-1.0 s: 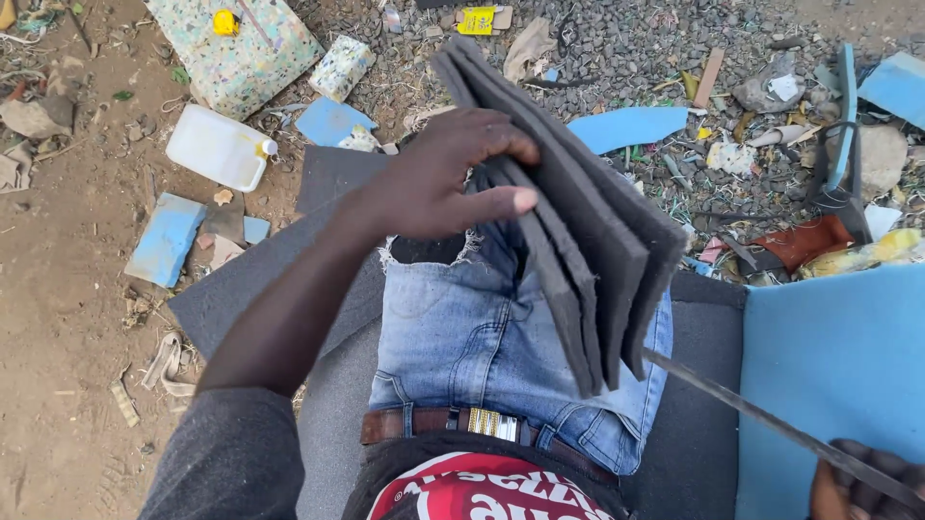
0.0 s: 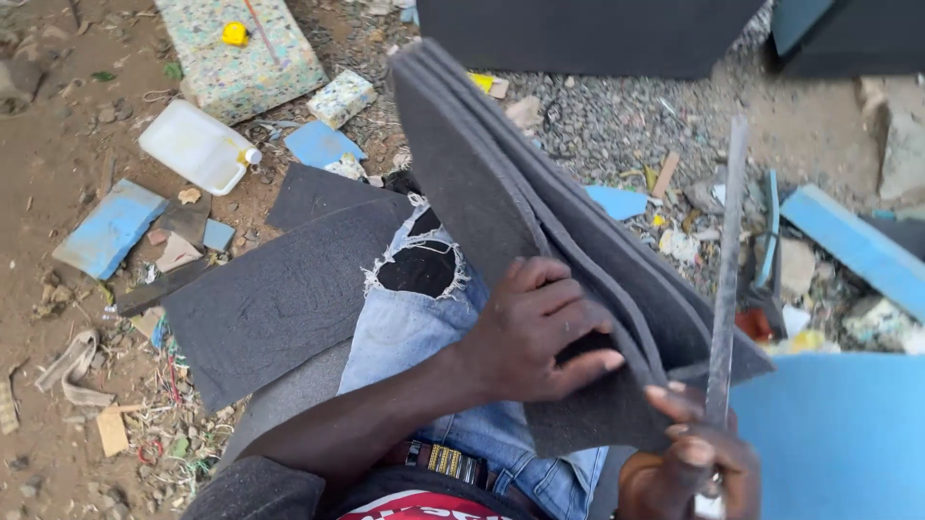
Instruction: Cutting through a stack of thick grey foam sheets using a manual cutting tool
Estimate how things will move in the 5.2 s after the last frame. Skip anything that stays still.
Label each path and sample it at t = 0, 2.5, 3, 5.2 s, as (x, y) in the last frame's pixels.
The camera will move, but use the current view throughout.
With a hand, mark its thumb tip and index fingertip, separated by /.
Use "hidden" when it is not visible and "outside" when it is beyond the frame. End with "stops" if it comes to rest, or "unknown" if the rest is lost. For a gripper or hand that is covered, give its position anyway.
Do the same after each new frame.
stack of grey foam sheets: (549, 246) (504, 240) (491, 242) (543, 246)
long-bladed knife: (721, 325) (526, 234) (480, 211) (616, 319)
left hand: (623, 359)/(603, 325) (448, 209)/(431, 156) (448, 213)/(428, 161) (501, 249)/(486, 199)
right hand: (712, 440)/(678, 441) (613, 298)/(555, 258) (538, 264)/(502, 225) (742, 416)/(662, 365)

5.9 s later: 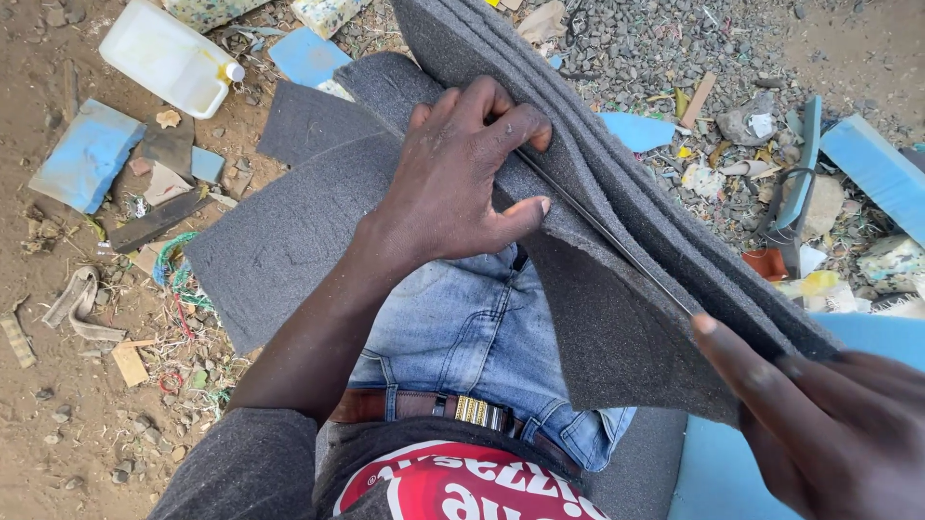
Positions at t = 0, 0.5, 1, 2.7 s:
stack of grey foam sheets: (600, 217) (616, 229) (634, 219) (622, 216)
long-bladed knife: (643, 272) (689, 328) (665, 277) (690, 307)
left hand: (539, 208)/(537, 145) (550, 204)/(582, 177) (602, 247)/(604, 199) (622, 265)/(593, 197)
right hand: (756, 384)/(691, 323) (788, 490)/(783, 408) (762, 390)/(721, 328) (798, 425)/(763, 356)

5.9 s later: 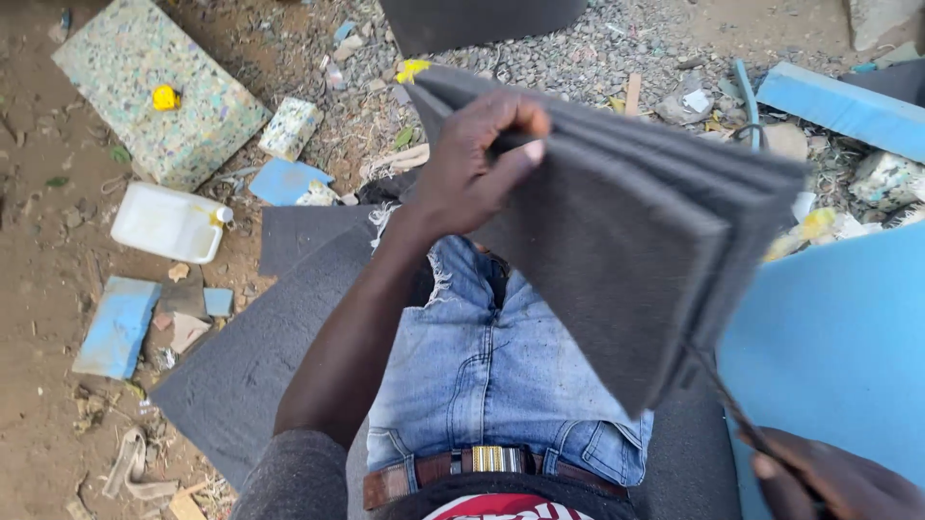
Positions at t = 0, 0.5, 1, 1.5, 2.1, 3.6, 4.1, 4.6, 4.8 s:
stack of grey foam sheets: (614, 217) (604, 224) (594, 226) (589, 225) (587, 228) (573, 222) (582, 206) (571, 129) (610, 113)
long-bladed knife: (730, 402) (629, 322) (604, 278) (619, 291) (643, 335) (595, 306) (597, 297) (602, 262) (624, 229)
left hand: (541, 142)/(532, 138) (565, 237)/(571, 171) (565, 273)/(581, 192) (544, 258)/(570, 179) (548, 213)/(564, 167) (514, 195)/(552, 147) (512, 220)/(543, 204) (450, 129)/(498, 72) (452, 78)/(505, 26)
right hand: (747, 451)/(738, 429) (684, 429)/(682, 429) (670, 363)/(687, 386) (694, 384)/(715, 414) (716, 451)/(706, 397) (657, 433)/(654, 399) (643, 405)/(650, 379) (668, 394)/(680, 369) (694, 385)/(708, 359)

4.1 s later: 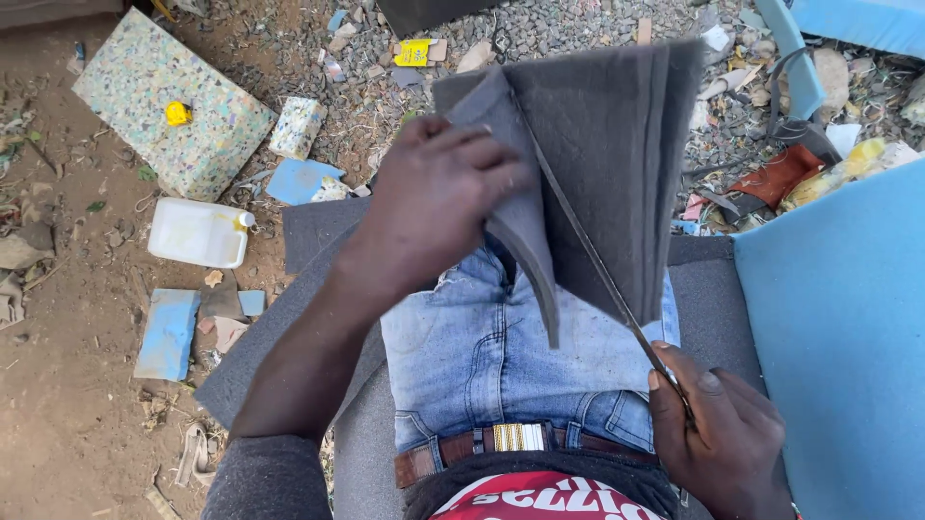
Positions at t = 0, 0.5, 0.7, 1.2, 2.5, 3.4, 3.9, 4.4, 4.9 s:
stack of grey foam sheets: (571, 173) (533, 92) (569, 68) (546, 103) (534, 145) (515, 149) (510, 144) (509, 140) (500, 137)
long-bladed knife: (600, 267) (597, 231) (617, 193) (588, 246) (551, 220) (564, 269) (515, 198) (531, 222) (556, 273)
left hand: (499, 196)/(530, 176) (404, 109)/(444, 40) (393, 54)/outside (335, 58)/(410, 33) (545, 225)/(510, 113) (509, 219)/(511, 98) (497, 221)/(523, 92) (494, 225)/(522, 86) (520, 198)/(483, 71)
right hand: (656, 376)/(662, 348) (677, 364)/(688, 337) (704, 353)/(719, 324) (659, 367)/(663, 339) (614, 314)/(629, 314) (628, 390)/(641, 377) (573, 295)/(555, 264) (598, 344)/(584, 311) (608, 391)/(604, 349)

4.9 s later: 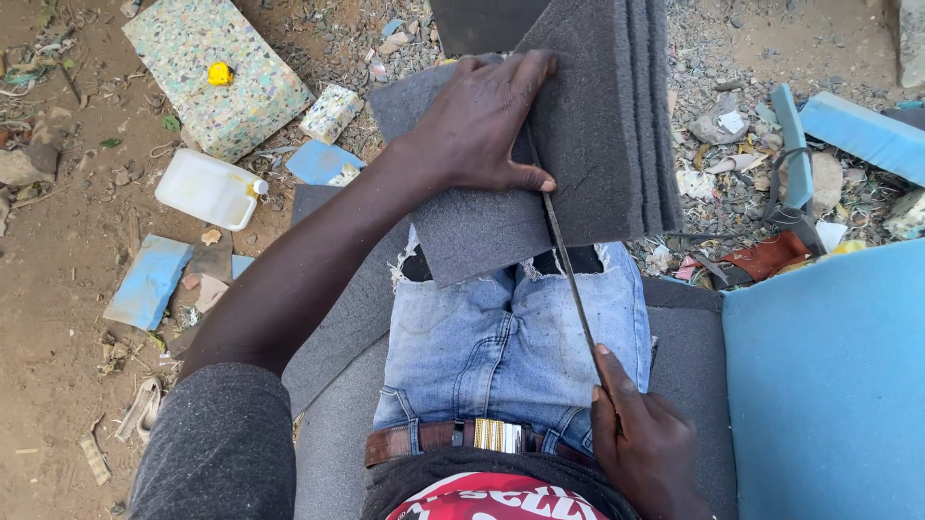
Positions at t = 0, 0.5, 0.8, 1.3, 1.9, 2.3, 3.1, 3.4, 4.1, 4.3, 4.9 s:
stack of grey foam sheets: (549, 137) (553, 134) (554, 132) (552, 144) (505, 105) (507, 73) (520, 76) (526, 74) (513, 67) (508, 69) (528, 83)
long-bladed knife: (568, 274) (549, 208) (535, 172) (553, 239) (555, 267) (568, 228) (539, 135) (559, 184) (576, 271) (570, 267) (588, 278)
left hand: (553, 196)/(549, 76) (539, 195)/(568, 67) (536, 197)/(567, 71) (514, 205)/(569, 69) (513, 209)/(520, 192) (487, 149)/(535, 106) (495, 149)/(563, 90) (493, 154)/(568, 86) (496, 178)/(555, 85) (508, 123)/(501, 55) (524, 113)/(520, 31)
right hand: (595, 393)/(600, 351) (581, 298)/(572, 268) (570, 264)/(557, 233) (582, 358)/(580, 329) (577, 370)/(589, 351) (603, 344)/(613, 314) (572, 239)/(564, 200) (594, 301)/(589, 264) (612, 393)/(615, 366) (618, 394)/(617, 372) (637, 406)/(638, 383)

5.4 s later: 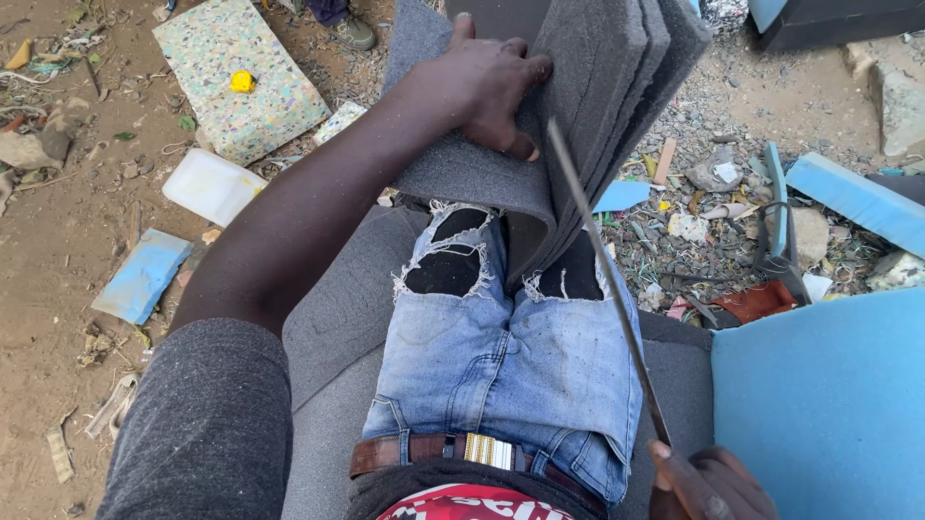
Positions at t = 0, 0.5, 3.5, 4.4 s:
stack of grey foam sheets: (546, 123) (567, 120) (569, 124) (599, 140)
long-bladed knife: (614, 296) (583, 229) (684, 306) (608, 157)
left hand: (537, 162)/(539, 79) (549, 173)/(552, 83) (552, 115)/(549, 90) (564, 166)/(598, 101)
right hand: (662, 457)/(660, 430) (605, 320)/(598, 291) outside/(808, 479) (651, 256)/(645, 230)

